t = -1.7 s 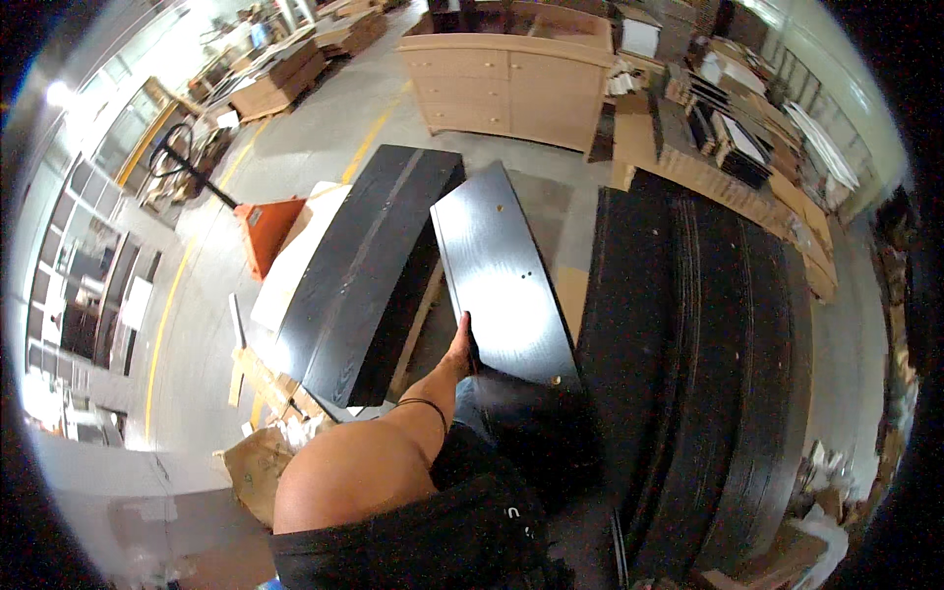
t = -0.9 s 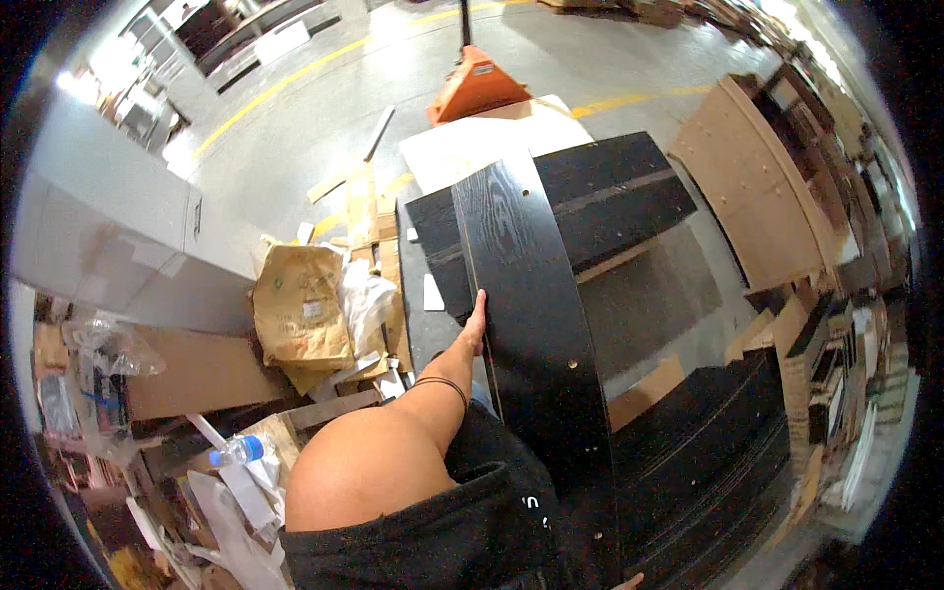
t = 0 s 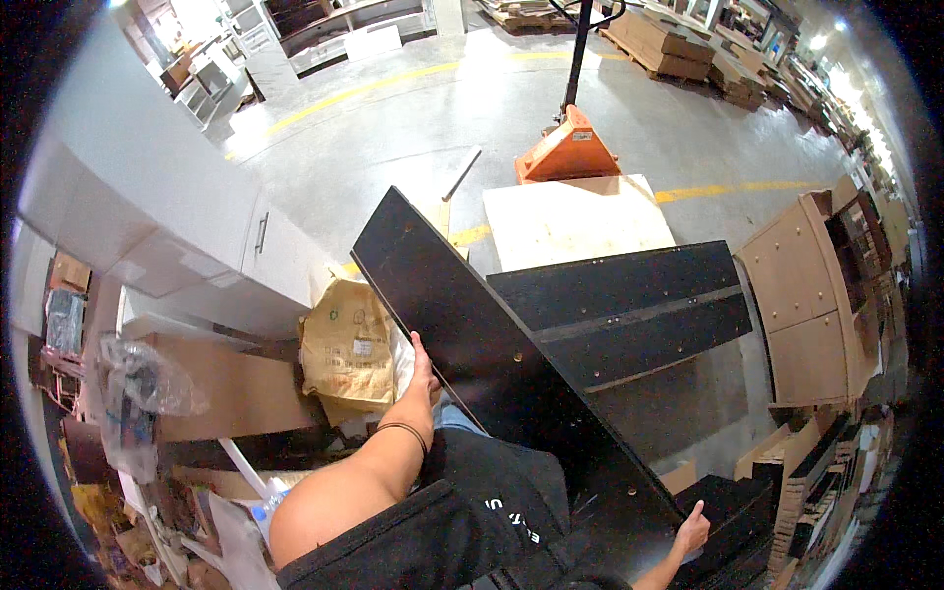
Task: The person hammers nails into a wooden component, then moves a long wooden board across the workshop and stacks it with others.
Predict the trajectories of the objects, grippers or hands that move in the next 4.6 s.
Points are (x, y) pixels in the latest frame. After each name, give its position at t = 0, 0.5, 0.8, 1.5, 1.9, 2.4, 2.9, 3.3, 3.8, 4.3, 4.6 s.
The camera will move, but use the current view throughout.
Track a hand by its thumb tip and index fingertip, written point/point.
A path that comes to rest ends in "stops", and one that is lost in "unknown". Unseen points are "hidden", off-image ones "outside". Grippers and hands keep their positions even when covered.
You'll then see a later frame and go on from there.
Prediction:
long black wooden boards: (504, 381) (480, 318) (489, 293) (492, 243) (493, 224) (479, 203) (483, 200) (504, 233) (518, 255) (511, 265) (510, 264)
left hand: (415, 329)/(448, 334) (417, 264)/(441, 281) (442, 227)/(465, 250) (486, 179)/(495, 204) (518, 170)/(519, 196) (532, 160)/(525, 185) (545, 161)/(534, 179) (567, 203)/(559, 216) (584, 230)/(578, 239) (543, 239)/(538, 239) (529, 238)/(528, 237)
right hand: (704, 501)/(691, 523) (659, 512)/(642, 539) (602, 532)/(576, 553) (452, 506)/(416, 514) (324, 414)/(299, 420) (278, 313)/(264, 311) (324, 294)/(309, 290) (359, 316)/(344, 316) (378, 313)/(367, 318) (392, 317)/(389, 327) (419, 316)/(409, 320)

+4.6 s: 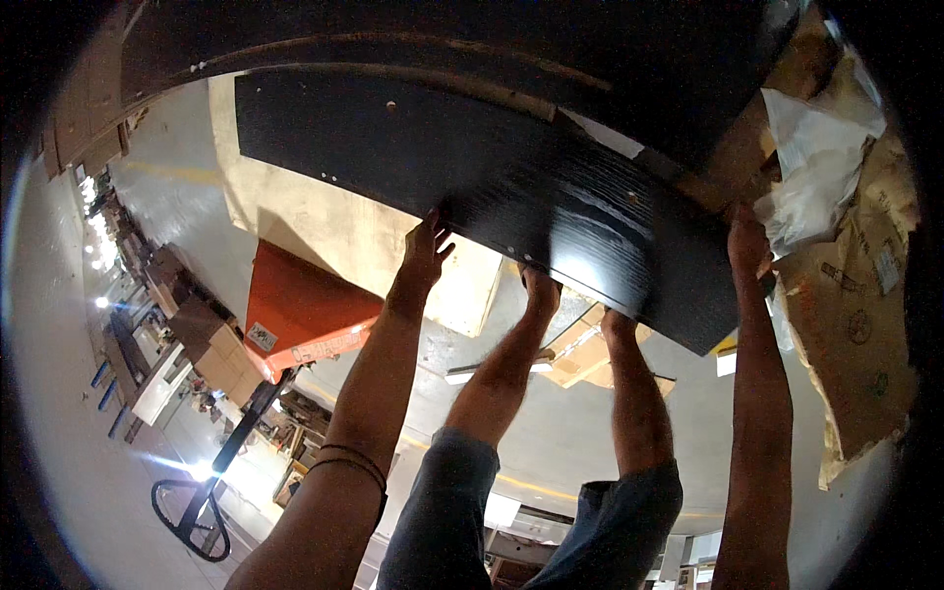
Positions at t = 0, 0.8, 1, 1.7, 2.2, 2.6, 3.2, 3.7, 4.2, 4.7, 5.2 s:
long black wooden boards: (501, 180) (438, 160) (425, 146) (414, 125) (385, 117) (379, 103) (372, 106) (383, 97) (334, 122) stops
left hand: (430, 215)/(435, 214) (261, 152)/(242, 153) (253, 124)/(243, 136) (246, 119)/(231, 136) (288, 147)/(301, 155) (275, 137)/(284, 141) (268, 135)/(277, 136) (276, 129)/(281, 126) (391, 178)/(418, 169) (407, 230)/(401, 220) (439, 445)/(433, 396)
right hand: (730, 213)/(743, 218) (719, 283)/(729, 284) (699, 289)/(714, 293) (666, 271)/(679, 276) (698, 219)/(708, 227) (681, 214)/(691, 224) (694, 195)/(701, 206) (683, 199)/(687, 208) (730, 288)/(731, 295) (635, 503)/(631, 500) (692, 519)/(680, 507)

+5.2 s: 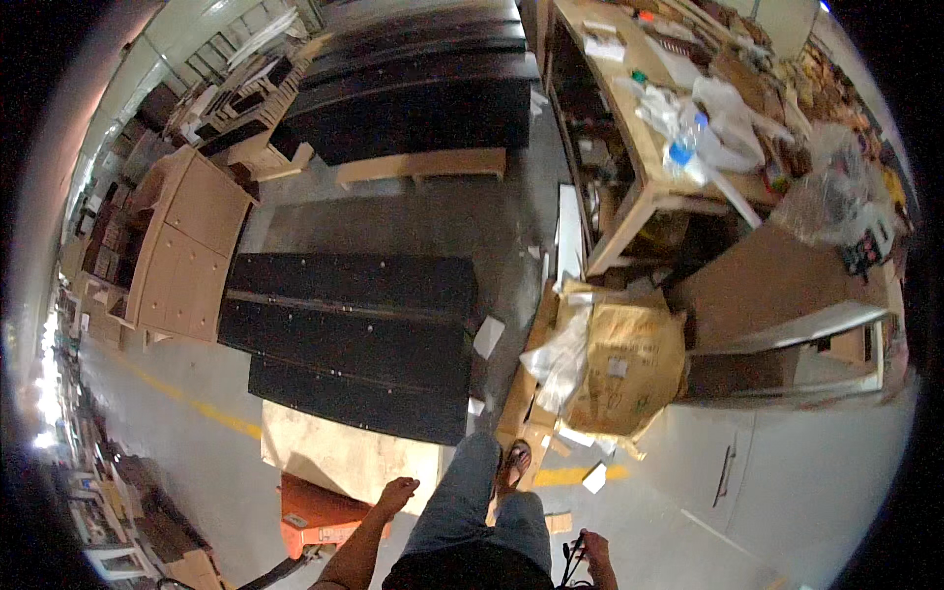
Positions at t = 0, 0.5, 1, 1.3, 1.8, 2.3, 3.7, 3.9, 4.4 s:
left hand: (419, 480)/(414, 480) (434, 386)/(443, 390) (440, 216)/(446, 223) (460, 176)/(461, 187) (450, 136)/(459, 150) (399, 125)/(405, 136) (376, 89)/(359, 106) stops
right hand: (584, 530)/(578, 535) (601, 431)/(597, 443) (611, 306)/(610, 317) (624, 223)/(625, 233) (555, 130)/(559, 134) (518, 90)/(524, 90) (562, 80)/(573, 74) (569, 79)/(580, 74) (608, 80)/(616, 78)

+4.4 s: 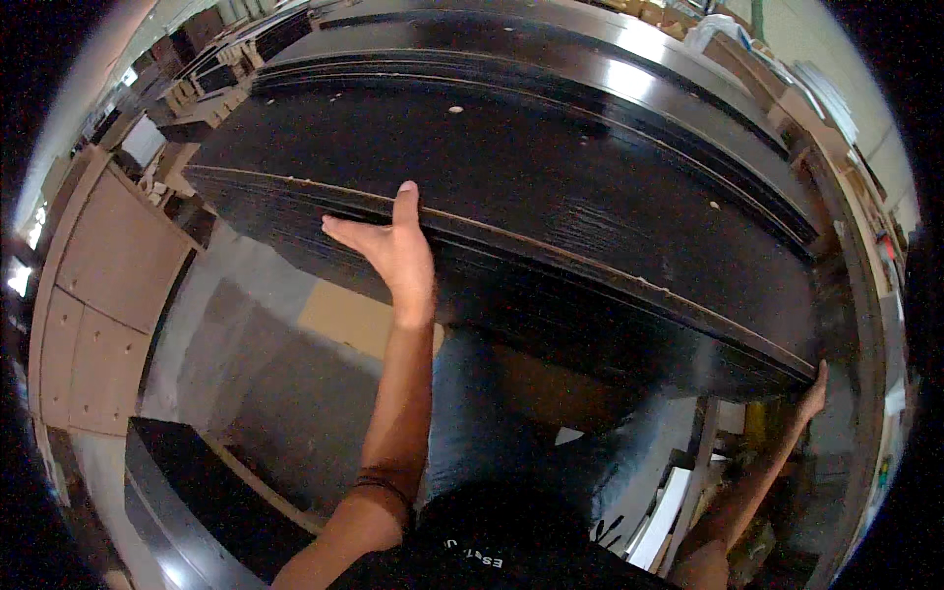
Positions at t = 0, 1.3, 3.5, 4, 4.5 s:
bundle of black drilled panels: (531, 177) (542, 168) (552, 194) (552, 183) (597, 196)
bundle of black drilled panels: hidden hidden (535, 284) (541, 277) (573, 282)
bundle of black drilled panels: hidden hidden (522, 305) (548, 310) (548, 310)
left hand: (410, 187)/(342, 218) (382, 173)/(325, 215) (324, 164)/(270, 185) (375, 140)/(311, 143) (324, 155)/(293, 142)

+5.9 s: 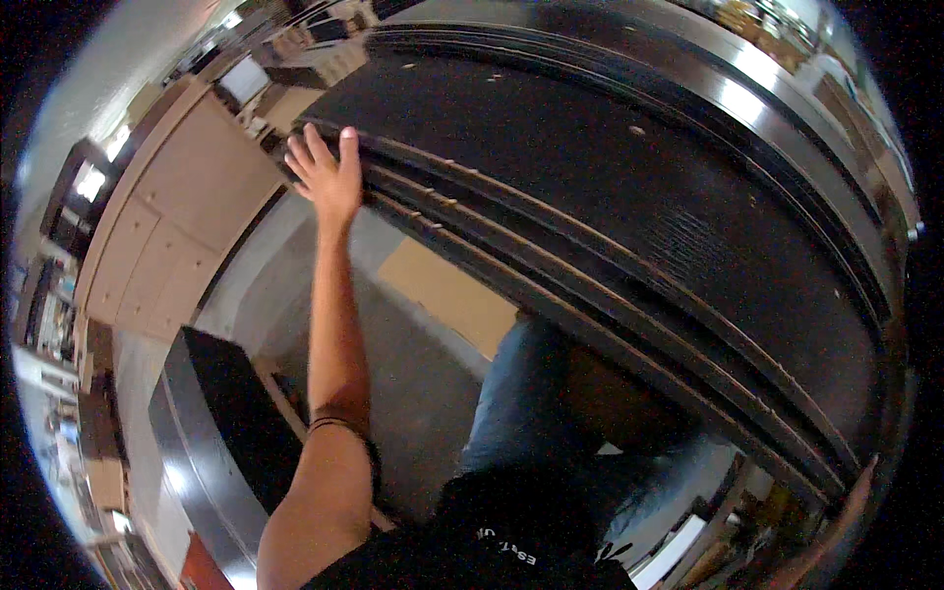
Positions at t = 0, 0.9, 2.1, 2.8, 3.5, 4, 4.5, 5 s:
bundle of black drilled panels: (597, 265) (716, 373) stops
claw hammer with wooden handle: hidden hidden hidden (708, 530) (727, 537) (727, 537) (727, 537) (673, 545)
left hand: (352, 132)/(306, 128) (345, 144)/(323, 128) (369, 134)/(345, 122) (321, 127)/(322, 109) (470, 369)/(475, 362) (693, 516)/(692, 515) (687, 519)/(689, 533) (677, 553)/(669, 558)

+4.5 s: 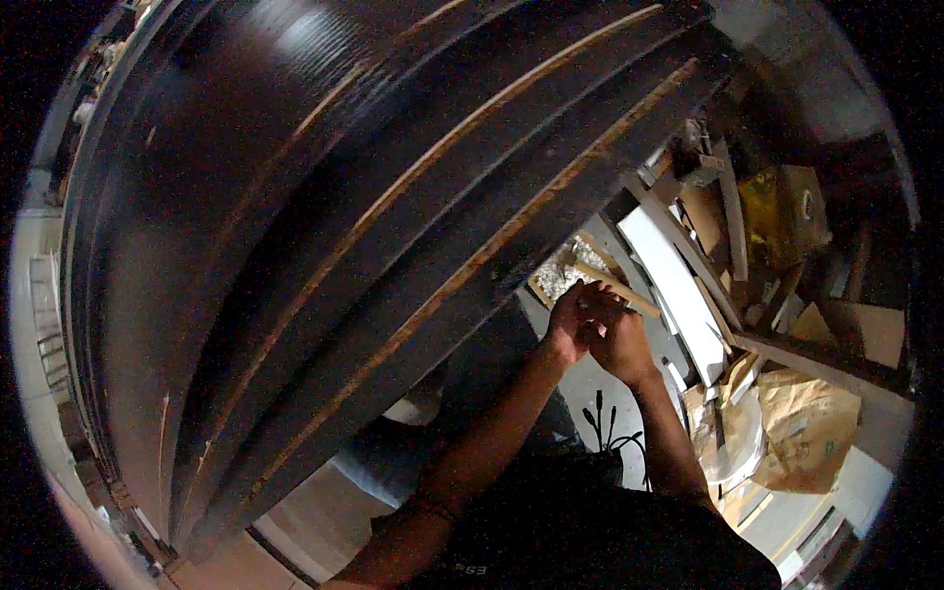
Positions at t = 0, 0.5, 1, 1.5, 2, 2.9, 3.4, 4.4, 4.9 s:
claw hammer with wooden handle: (614, 288) (636, 254) (684, 263) (742, 135) hidden (151, 333) (133, 357) (156, 393) (179, 404)
left hand: (577, 281)/(600, 282) (596, 352)/(605, 356) (535, 399)/(548, 394) (224, 529)/(234, 504) (140, 408)/(154, 378) (169, 401)/(188, 380) (166, 402)/(178, 374) (101, 341)/(130, 321) (93, 337)/(127, 309)
right hand: (589, 327)/(587, 307) (631, 273)/(638, 251) (699, 279)/(697, 276) (731, 293)/(744, 260) (135, 476)/(159, 337) (231, 401)/(311, 372) (184, 465)/(230, 388) (187, 466)/(221, 416) (221, 465)/(271, 404)

